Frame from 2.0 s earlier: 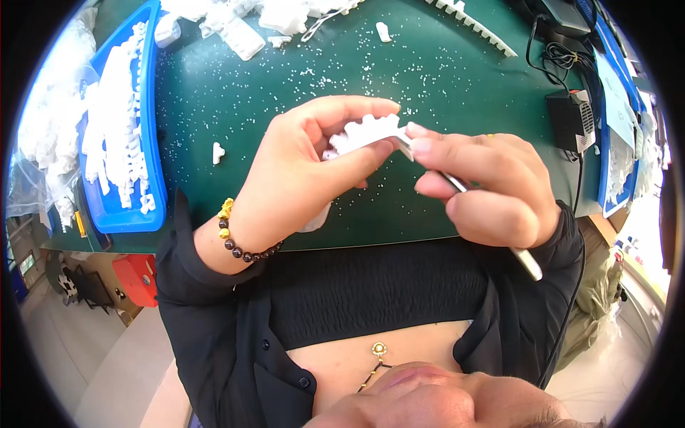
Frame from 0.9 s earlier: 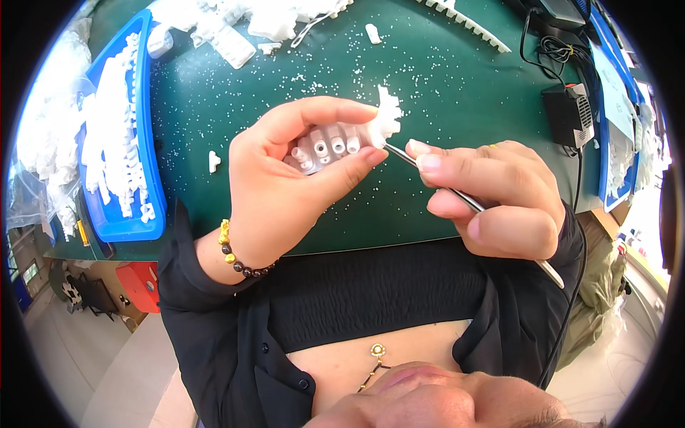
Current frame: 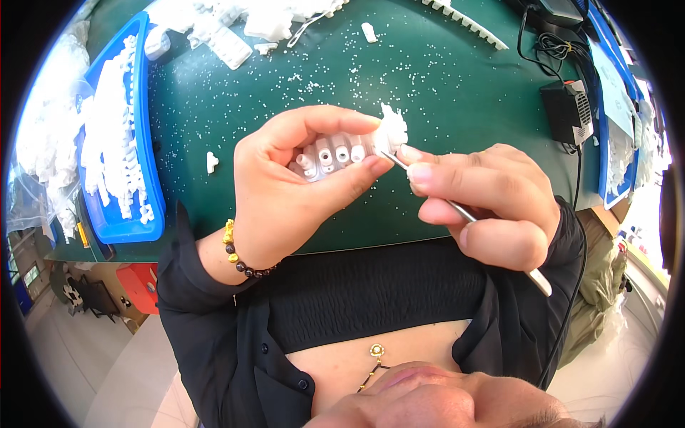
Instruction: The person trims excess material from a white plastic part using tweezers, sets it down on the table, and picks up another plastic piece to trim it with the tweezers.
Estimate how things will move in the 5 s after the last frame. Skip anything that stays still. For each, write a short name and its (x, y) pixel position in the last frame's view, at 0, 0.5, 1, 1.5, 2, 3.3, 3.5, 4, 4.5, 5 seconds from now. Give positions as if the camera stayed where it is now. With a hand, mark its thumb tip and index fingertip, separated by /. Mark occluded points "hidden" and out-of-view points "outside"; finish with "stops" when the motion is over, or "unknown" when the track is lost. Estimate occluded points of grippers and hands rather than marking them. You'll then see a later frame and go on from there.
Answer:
white flexible plastic strip with nubs: (355, 149) (338, 128) (358, 134) (362, 130) (354, 134) (355, 150) (358, 132) (358, 125) (359, 129) (353, 134)
metal tweezers: (463, 212) (489, 190) (472, 200) (470, 192) (496, 190) (483, 217) (497, 173) (468, 184) (468, 177) (491, 182)
left hand: (380, 164)/(367, 123) (360, 149)/(341, 102) (371, 145)/(376, 99) (368, 156)/(378, 98) (367, 153)/(360, 102) (369, 165)/(371, 128) (371, 157)/(369, 103) (367, 142)/(374, 91) (371, 157)/(379, 94) (360, 153)/(361, 106)
right hand: (425, 200)/(474, 220) (465, 193)/(505, 206) (443, 195)/(483, 203) (430, 186)/(474, 193) (462, 189)/(502, 200) (451, 225)/(495, 227) (473, 185)/(508, 186) (440, 190)/(477, 190) (443, 176)/(478, 185) (458, 183)/(497, 186)

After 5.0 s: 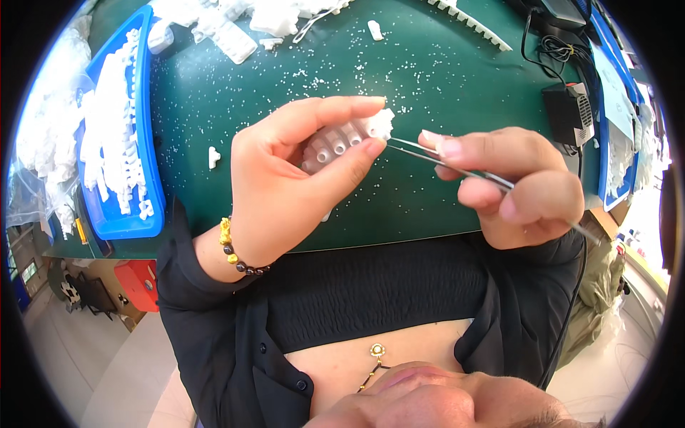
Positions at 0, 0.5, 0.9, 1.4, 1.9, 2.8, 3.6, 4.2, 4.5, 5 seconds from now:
white flexible plastic strip with nubs: (359, 132) (356, 145) (358, 148) (357, 146) (356, 143) (367, 105) (375, 112) (371, 123) (361, 135) (358, 140)
metal tweezers: (496, 180) (462, 206) (479, 194) (487, 193) (465, 193) (476, 159) (494, 149) (505, 173) (475, 193) (463, 202)
left hand: (365, 150)/(366, 103) (362, 151)/(370, 115) (361, 156)/(373, 119) (365, 156)/(373, 118) (359, 148)/(366, 117) (359, 124)/(371, 84) (374, 141)/(382, 89) (378, 144)/(373, 100) (369, 150)/(360, 110) (358, 146)/(356, 117)
right hand: (463, 180)/(501, 184) (429, 188)/(478, 210) (440, 191)/(484, 197) (462, 198)/(496, 195) (426, 192)/(470, 199) (452, 169)/(486, 166) (455, 152)/(493, 160) (471, 179)/(514, 180) (442, 183)/(489, 198) (428, 188)/(474, 207)

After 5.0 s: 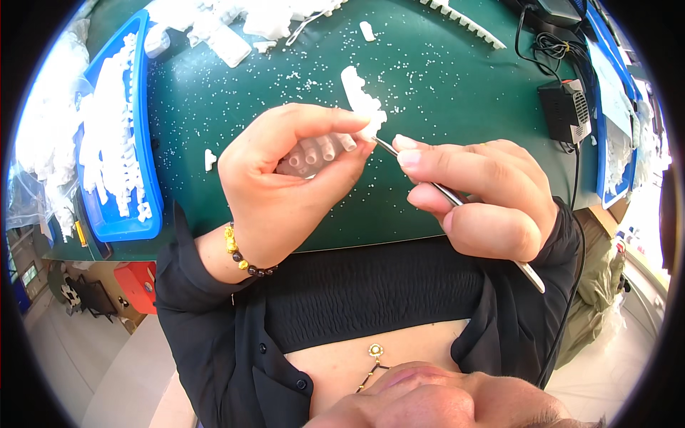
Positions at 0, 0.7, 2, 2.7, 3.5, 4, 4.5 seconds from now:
white flexible plastic strip with nubs: (350, 140) (358, 146) (354, 143) (354, 142) (352, 140) (348, 107) (362, 115)
metal tweezers: (456, 201) (473, 215) (466, 212) (448, 224) (471, 218) (486, 201) (497, 192)
left hand: (351, 146)/(348, 116) (371, 161)/(369, 126) (355, 153)/(352, 123) (359, 158)/(353, 121) (357, 154)/(351, 122) (359, 131)/(348, 90) (367, 142)/(372, 88)
right hand: (420, 187)/(467, 205) (448, 199)/(489, 234) (429, 188)/(484, 213) (413, 200)/(469, 235) (435, 209)/(484, 223) (448, 205)/(499, 212) (457, 199)/(498, 202)

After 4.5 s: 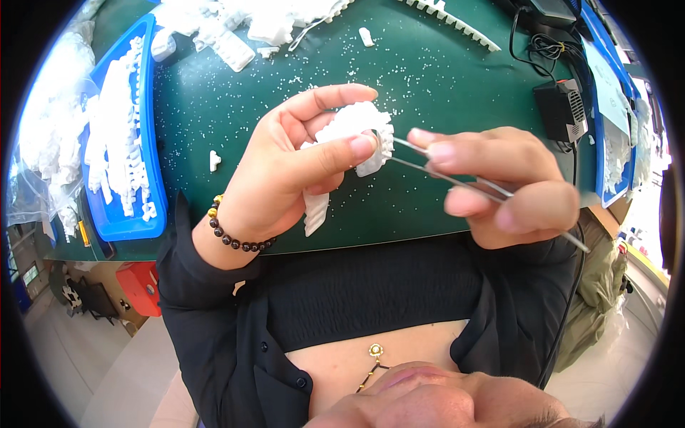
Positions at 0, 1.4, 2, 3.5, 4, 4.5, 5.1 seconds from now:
white flexible plastic strip with nubs: (361, 119) (363, 128) (358, 127) (365, 113) (376, 114) (371, 119) (366, 128)
metal tweezers: (490, 188) (470, 196) (454, 201) (494, 161) (474, 161) (492, 168) (473, 191)
left hand: (365, 143)/(370, 93) (370, 150)/(361, 99) (355, 150)/(346, 107) (364, 139)/(371, 92) (356, 132)/(371, 92) (352, 131)/(360, 94) (369, 152)/(361, 105)
right hand: (452, 197)/(491, 198) (443, 186)/(487, 199) (421, 189)/(470, 206) (469, 185)/(509, 176) (431, 160)/(479, 170) (455, 172)/(495, 167) (456, 216)/(492, 188)

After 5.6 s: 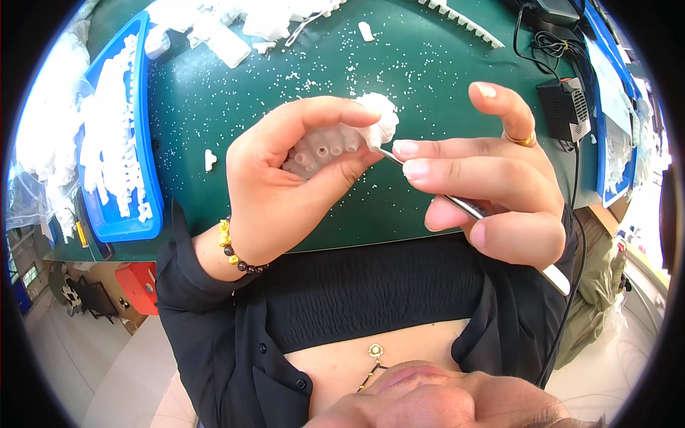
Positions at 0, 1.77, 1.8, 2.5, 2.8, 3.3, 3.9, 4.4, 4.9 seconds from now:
white flexible plastic strip with nubs: (366, 133) (367, 139) (367, 139) (358, 133) (358, 131) (354, 130) (361, 126) (366, 112) (369, 129)
metal tweezers: (471, 210) (432, 241) (432, 241) (458, 220) (462, 218) (447, 222) (487, 161) (479, 159) (490, 125)
left hand: (358, 157)/(359, 112) (359, 159)/(356, 125) (359, 159)/(355, 125) (354, 158)/(338, 129) (353, 157)/(334, 131) (358, 160)/(334, 129) (368, 154)/(360, 111) (349, 126)/(359, 88) (373, 149)/(380, 106)
right hand: (444, 213)/(493, 221) (413, 210)/(454, 252) (413, 210)/(454, 252) (425, 202)/(475, 232) (425, 198)/(477, 229) (414, 193)/(460, 229) (449, 159)/(493, 182) (444, 168)/(489, 174) (473, 139)/(507, 136)

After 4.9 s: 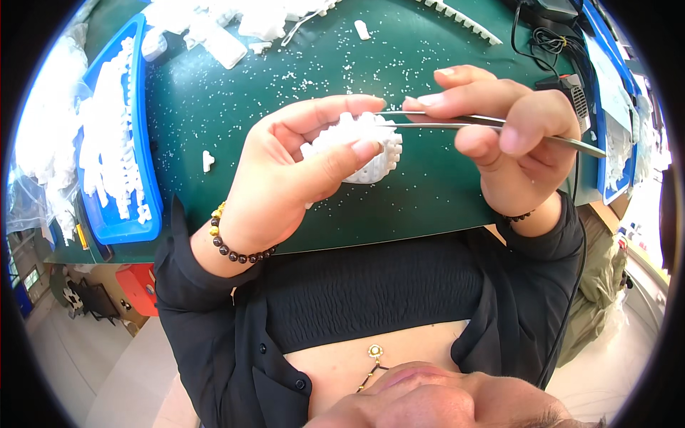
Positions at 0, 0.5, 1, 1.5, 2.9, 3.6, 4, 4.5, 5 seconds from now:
white flexible plastic strip with nubs: (366, 128) (368, 132) (372, 109) (372, 123) (351, 110) (370, 118) (375, 117) (367, 133) (362, 134)
metal tweezers: (489, 124) (489, 127) (498, 118) (491, 157) (489, 141) (494, 165) (466, 177) (469, 195) (455, 195)
left hand: (371, 149)/(378, 105) (370, 151)/(378, 104) (343, 129)/(353, 83) (366, 144)/(358, 96) (359, 139)/(355, 80) (359, 136)/(372, 90) (361, 135)/(368, 91) (354, 154)/(351, 116) (347, 148)/(348, 119)
right hand: (471, 138)/(506, 135) (466, 140)/(498, 137) (476, 127)/(508, 129) (467, 178)/(501, 169) (464, 164)/(498, 164) (464, 188)/(500, 178) (433, 172)/(477, 189) (434, 195)/(481, 201) (419, 181)/(470, 203)

